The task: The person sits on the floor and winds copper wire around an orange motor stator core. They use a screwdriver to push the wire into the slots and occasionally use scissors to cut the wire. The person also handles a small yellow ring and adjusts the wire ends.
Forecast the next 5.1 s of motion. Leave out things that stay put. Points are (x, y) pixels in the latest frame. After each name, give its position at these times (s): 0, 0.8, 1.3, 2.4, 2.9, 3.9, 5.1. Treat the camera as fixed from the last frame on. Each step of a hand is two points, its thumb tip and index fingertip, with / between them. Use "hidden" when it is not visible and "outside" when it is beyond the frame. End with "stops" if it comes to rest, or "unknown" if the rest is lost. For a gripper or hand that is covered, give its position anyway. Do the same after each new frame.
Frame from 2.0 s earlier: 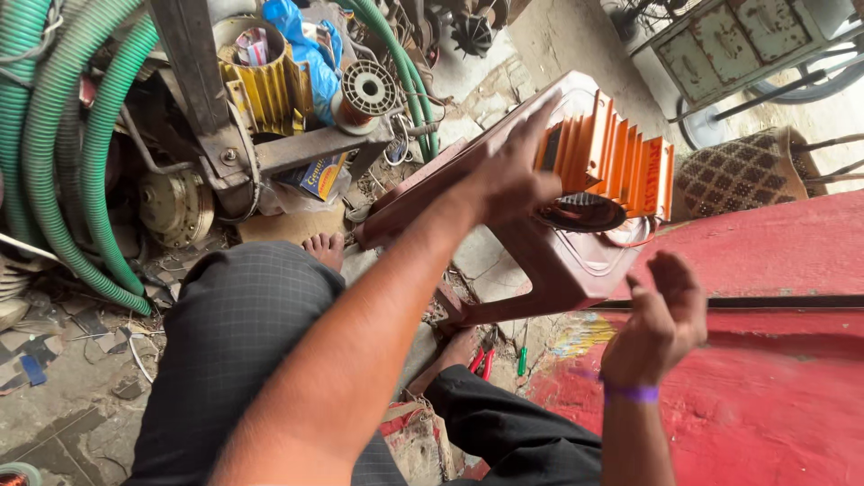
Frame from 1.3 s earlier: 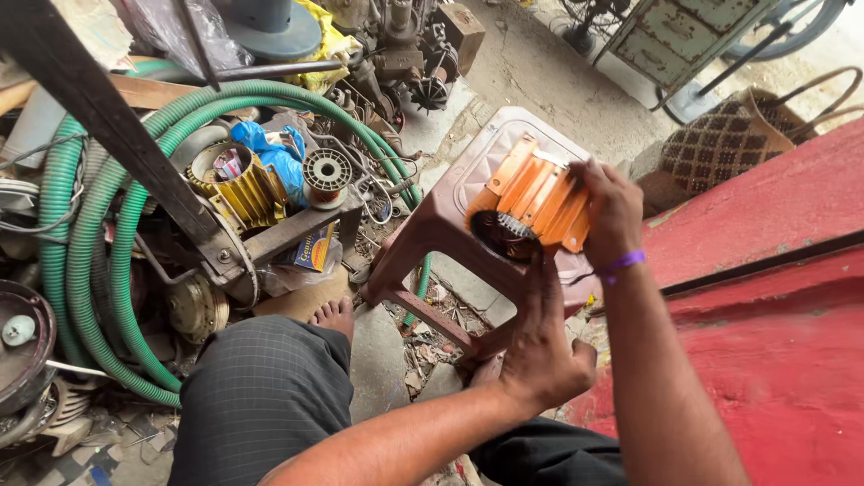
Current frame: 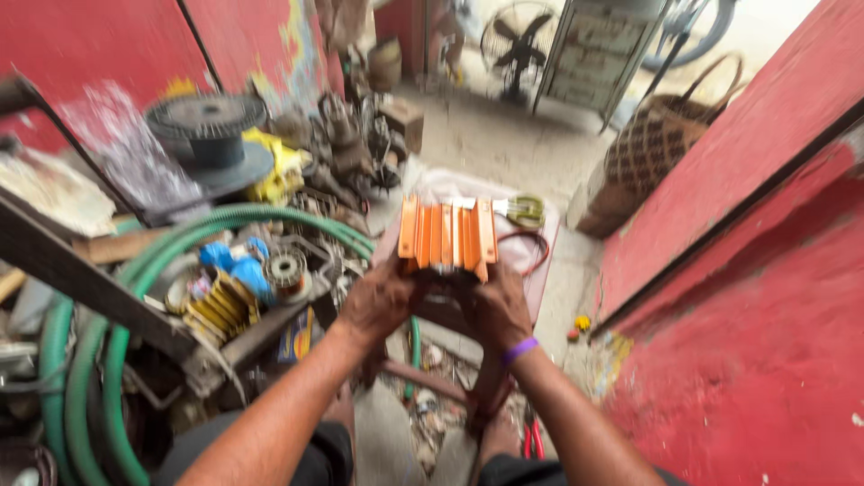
left hand: (425, 281)/(435, 265) (430, 281)/(428, 270) (433, 287)/(426, 271) (428, 284)/(424, 281) (426, 269)/(407, 227) (428, 266)/(409, 253) (415, 266)/(405, 244)
right hand: (453, 292)/(444, 276) (450, 285)/(456, 273) (449, 288)/(454, 274) (452, 293)/(459, 282) (447, 272)/(470, 270) (436, 277)/(477, 266) (450, 277)/(474, 264)

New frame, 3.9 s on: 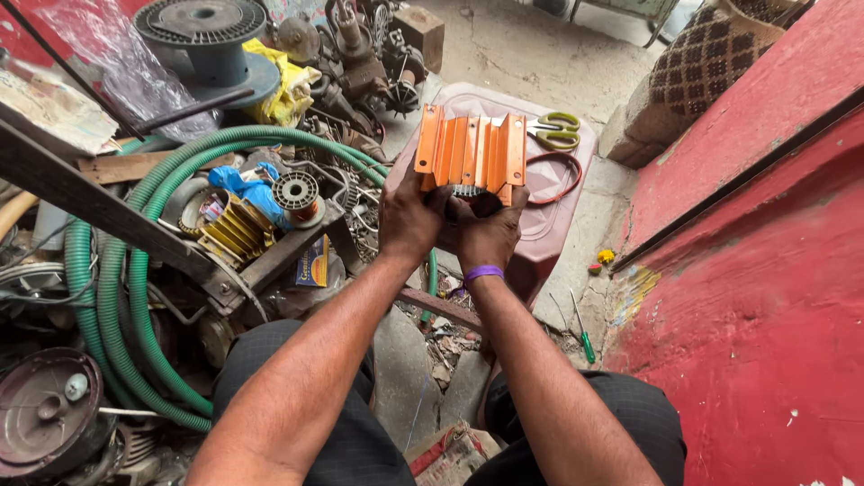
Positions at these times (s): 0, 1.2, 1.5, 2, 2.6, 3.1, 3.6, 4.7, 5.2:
orange finned motor stator: (471, 157) (460, 158) (461, 157) (484, 143) (488, 127) (507, 135) stops
copper wire coil: (551, 178) (551, 178) (551, 178) (551, 178) (551, 178) (549, 173) (567, 180) (545, 153) (519, 159)
left hand: (447, 187)/(426, 174) (432, 188)/(422, 164) (413, 188)/(401, 135) (464, 82)/(429, 98) (510, 105)/(486, 109) (535, 105)/(520, 96) (589, 120)/(557, 159) (575, 99)/(573, 109) (549, 116)/(540, 99)
right hand: (455, 199)/(499, 187) (470, 200)/(496, 185) (520, 236)/(518, 183) (483, 262)/(470, 223) (542, 202)/(549, 208) (559, 175)/(582, 173) (570, 148)/(569, 150) (522, 193)/(540, 167) (510, 208)/(517, 193)

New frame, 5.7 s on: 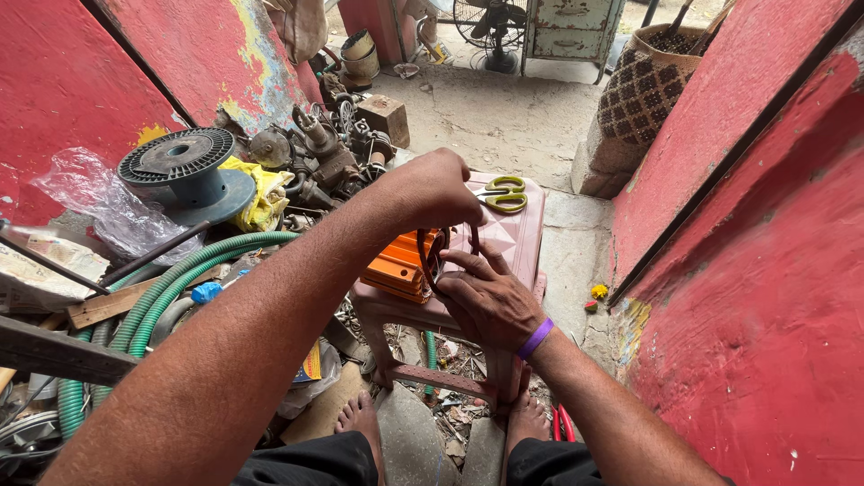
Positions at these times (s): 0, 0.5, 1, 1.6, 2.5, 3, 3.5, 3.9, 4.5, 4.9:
copper wire coil: (448, 252) (455, 232) (470, 237) (473, 232) (474, 228) (464, 233) (466, 263) (467, 266) (471, 259) (454, 251)
left hand: (472, 223)/(464, 197) (469, 190)/(471, 163) (469, 198)/(473, 169) (470, 200)/(469, 175) (455, 230)/(450, 224) (442, 186)/(447, 180) (452, 218)/(462, 197) (456, 221)/(459, 202) (438, 211)/(460, 196) (438, 204)/(449, 194)
right hand: (444, 299)/(439, 285) (441, 293)/(442, 273) (443, 274)/(445, 257) (454, 274)/(452, 264) (455, 266)/(447, 260) (447, 277)/(445, 267) (465, 236)/(473, 223) (498, 223)/(483, 230) (493, 227)/(478, 228) (496, 249)/(494, 238)

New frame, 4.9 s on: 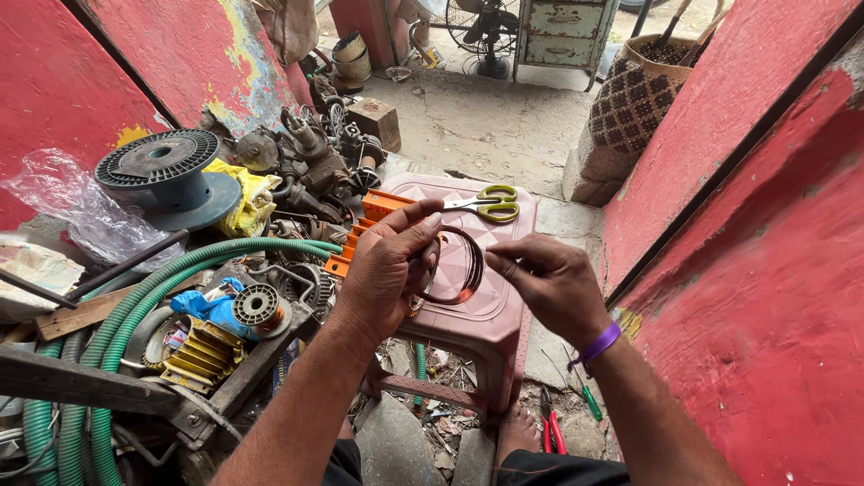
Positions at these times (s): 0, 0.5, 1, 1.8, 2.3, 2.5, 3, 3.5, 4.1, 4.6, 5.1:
copper wire coil: (448, 266) (458, 268) (458, 259) (463, 268) (465, 269) (465, 270) (473, 273) (477, 292) (459, 311) (459, 285) (475, 279)
left hand: (432, 217)/(443, 206) (436, 227)/(450, 209) (439, 226)/(446, 206) (450, 222)/(459, 227) (461, 239)/(462, 220) (458, 244)/(464, 225) (457, 250)/(466, 236) (465, 274)/(473, 264) (455, 292)/(465, 280) (455, 262)/(461, 251) (464, 239)/(459, 267)
right hand: (491, 264)/(489, 252) (478, 278)/(473, 264) (488, 266)/(494, 256) (484, 269)/(482, 248) (475, 282)/(466, 261) (477, 284)/(467, 260) (465, 270)/(479, 261) (495, 283)/(482, 248) (587, 208)/(580, 193) (574, 294)/(599, 197) (495, 268)/(485, 257)

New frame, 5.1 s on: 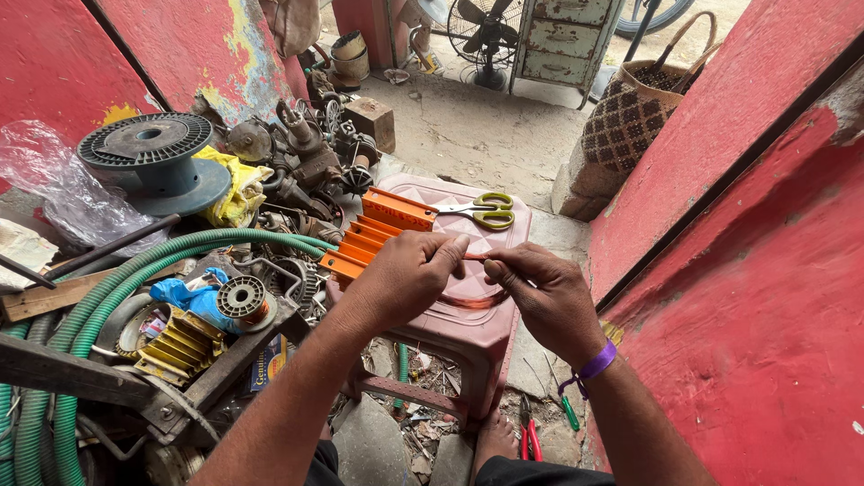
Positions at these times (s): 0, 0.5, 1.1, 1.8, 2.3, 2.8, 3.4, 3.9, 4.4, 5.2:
copper wire coil: (471, 279) (467, 275) (463, 255) (465, 274) (463, 288) (468, 260) (471, 268) (470, 260) (458, 254) (489, 250)
left hand: (463, 240)/(455, 268) (469, 241)/(469, 253) (459, 227)/(472, 244) (472, 243)/(487, 263) (479, 239)/(491, 265) (452, 204)/(477, 228) (451, 204)/(481, 228) (439, 195)/(470, 216) (440, 180)/(470, 199) (485, 199)/(498, 216)
right hand: (491, 270)/(482, 259) (499, 257)/(497, 246) (466, 282)/(522, 198) (443, 296)/(483, 219) (447, 287)/(476, 239) (440, 286)/(452, 256) (499, 239)/(470, 239) (496, 243)/(475, 251) (454, 282)/(474, 233) (480, 285)/(472, 281)

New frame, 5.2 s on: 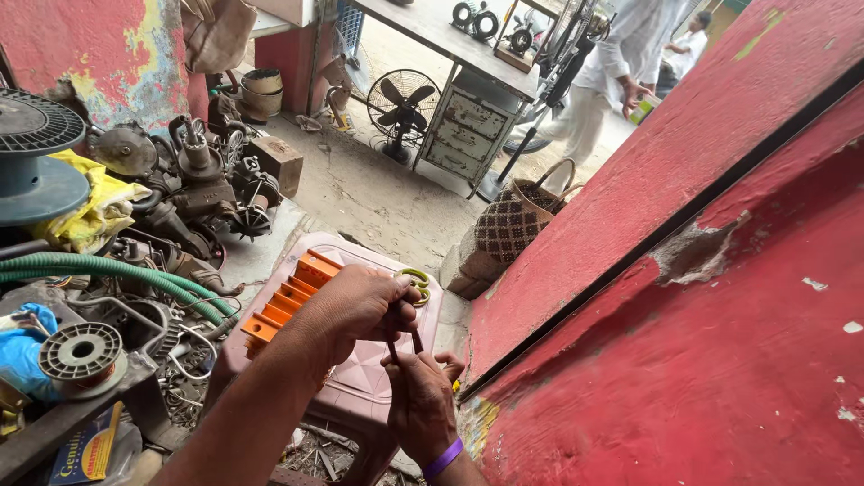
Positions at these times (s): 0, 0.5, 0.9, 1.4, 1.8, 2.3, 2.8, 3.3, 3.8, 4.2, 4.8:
copper wire coil: (404, 333) (375, 343) (394, 344) (397, 336) (403, 331) (397, 326) (388, 334) (392, 325) (401, 342) (405, 338) (410, 324)
left hand: (405, 285)/(414, 301) (401, 295)/(403, 314) (409, 293)/(416, 314) (405, 279)/(419, 304) (416, 291)/(427, 308) (417, 281)/(429, 297) (404, 292)/(416, 308) (413, 288)/(422, 308) (425, 303)/(428, 321) (423, 315)/(427, 297) (411, 310)/(410, 304)
right hand: (391, 368)/(384, 363) (373, 357)/(371, 342) (382, 346)/(378, 329) (397, 361)/(394, 345) (401, 341)/(397, 329) (459, 328)/(468, 300) (494, 325)/(503, 315) (392, 324)/(382, 320) (407, 331)/(393, 311) (401, 335)/(391, 323) (412, 326)/(397, 331)

